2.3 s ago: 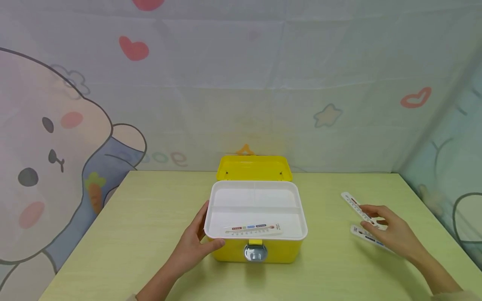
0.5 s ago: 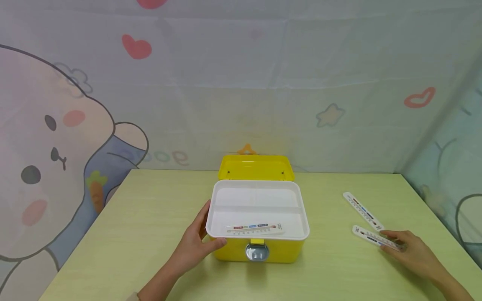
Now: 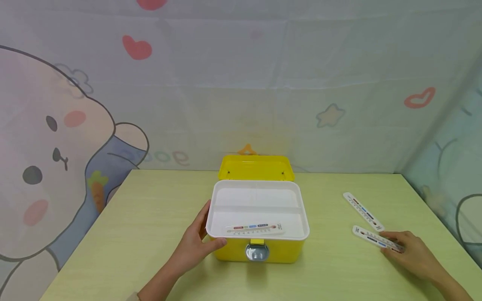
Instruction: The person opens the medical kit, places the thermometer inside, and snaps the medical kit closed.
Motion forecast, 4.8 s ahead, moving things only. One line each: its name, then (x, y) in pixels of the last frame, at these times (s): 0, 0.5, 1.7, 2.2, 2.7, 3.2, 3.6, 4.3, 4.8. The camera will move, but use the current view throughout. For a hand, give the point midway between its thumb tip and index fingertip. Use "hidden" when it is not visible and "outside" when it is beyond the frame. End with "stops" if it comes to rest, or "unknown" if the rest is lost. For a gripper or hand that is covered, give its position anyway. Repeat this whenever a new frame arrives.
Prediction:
white cased thermometer: (383, 242) (383, 241) (382, 228) (378, 218) (372, 212) (363, 208) (353, 206) (337, 202) (321, 202)
right hand: (370, 237) (371, 238) (372, 226) (369, 216) (363, 211) (355, 208) (347, 206) (332, 202) (318, 201)

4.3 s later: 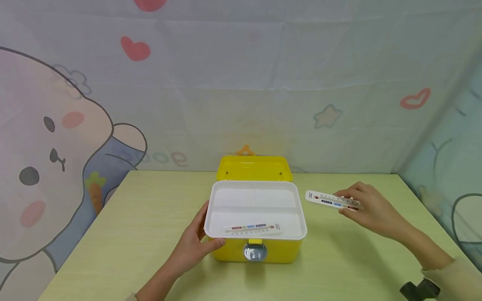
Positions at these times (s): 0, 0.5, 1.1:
white cased thermometer: (334, 201) (319, 201) (295, 199)
right hand: (329, 202) (315, 201) (294, 199)

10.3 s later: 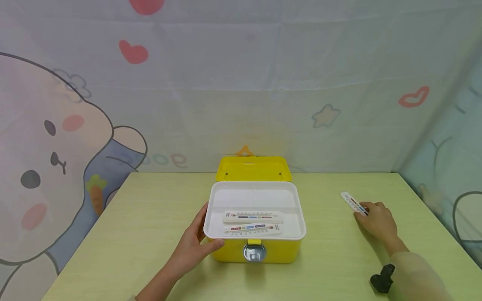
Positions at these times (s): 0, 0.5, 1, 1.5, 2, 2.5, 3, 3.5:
white cased thermometer: (361, 209) (360, 208) (358, 202) (353, 196) (343, 191) (336, 188) (328, 185) (315, 187)
right hand: (349, 205) (349, 205) (349, 200) (345, 194) (336, 190) (329, 186) (322, 184) (311, 187)

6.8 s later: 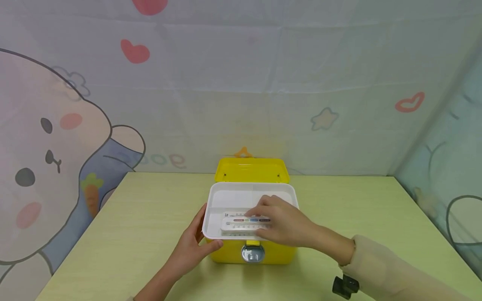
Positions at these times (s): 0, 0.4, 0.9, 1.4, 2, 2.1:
right hand: (249, 220) (248, 220) (248, 218) (254, 212) (270, 197) (272, 195)

